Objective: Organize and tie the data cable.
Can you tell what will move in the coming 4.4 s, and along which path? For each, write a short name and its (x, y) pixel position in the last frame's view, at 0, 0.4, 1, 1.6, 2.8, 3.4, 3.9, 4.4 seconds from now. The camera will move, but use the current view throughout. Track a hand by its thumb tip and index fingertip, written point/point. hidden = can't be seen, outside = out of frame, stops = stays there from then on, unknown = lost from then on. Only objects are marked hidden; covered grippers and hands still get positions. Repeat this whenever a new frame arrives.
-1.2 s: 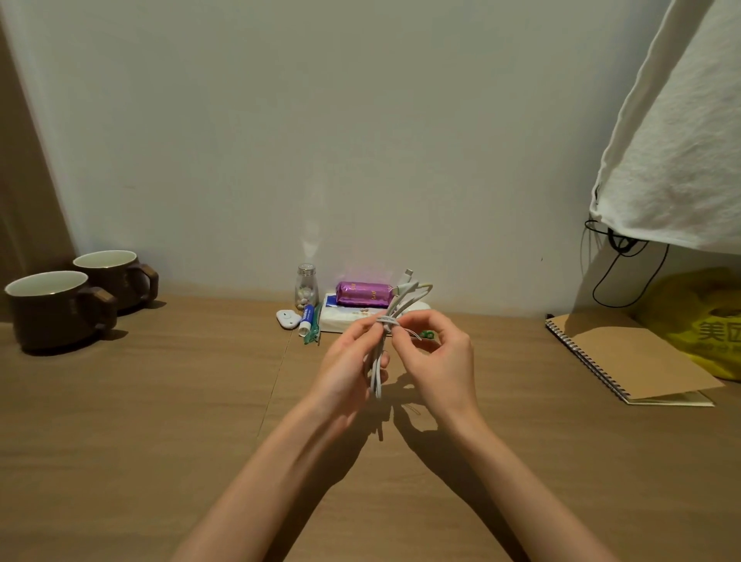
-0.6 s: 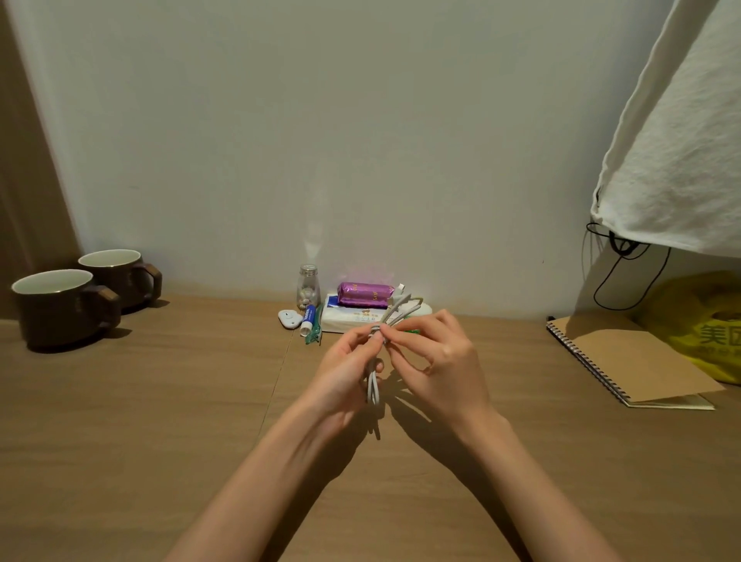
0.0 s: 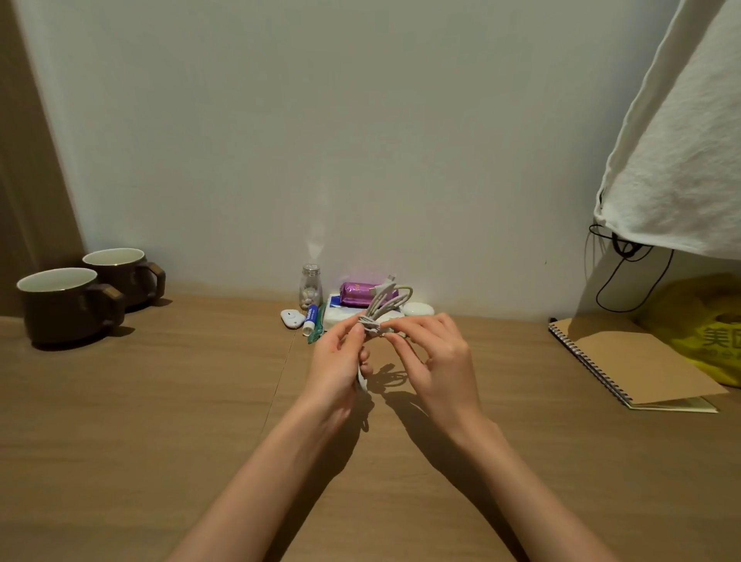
white bundled data cable: (369, 326) (372, 318) (359, 326) (384, 342) (368, 348) (373, 342) (369, 333) (371, 333)
left hand: (363, 325)/(371, 314) (362, 316)/(374, 303) (363, 325)/(371, 328) (386, 342)/(385, 337) (341, 344)/(349, 331) (362, 336)/(362, 324) (344, 347)/(354, 338) (352, 334)/(360, 305)
right hand: (391, 332)/(385, 318) (396, 327)/(392, 309) (395, 329)/(387, 313) (392, 342)/(396, 325) (374, 345)/(372, 335) (386, 355)/(380, 336) (378, 344)/(377, 331) (385, 345)/(379, 321)

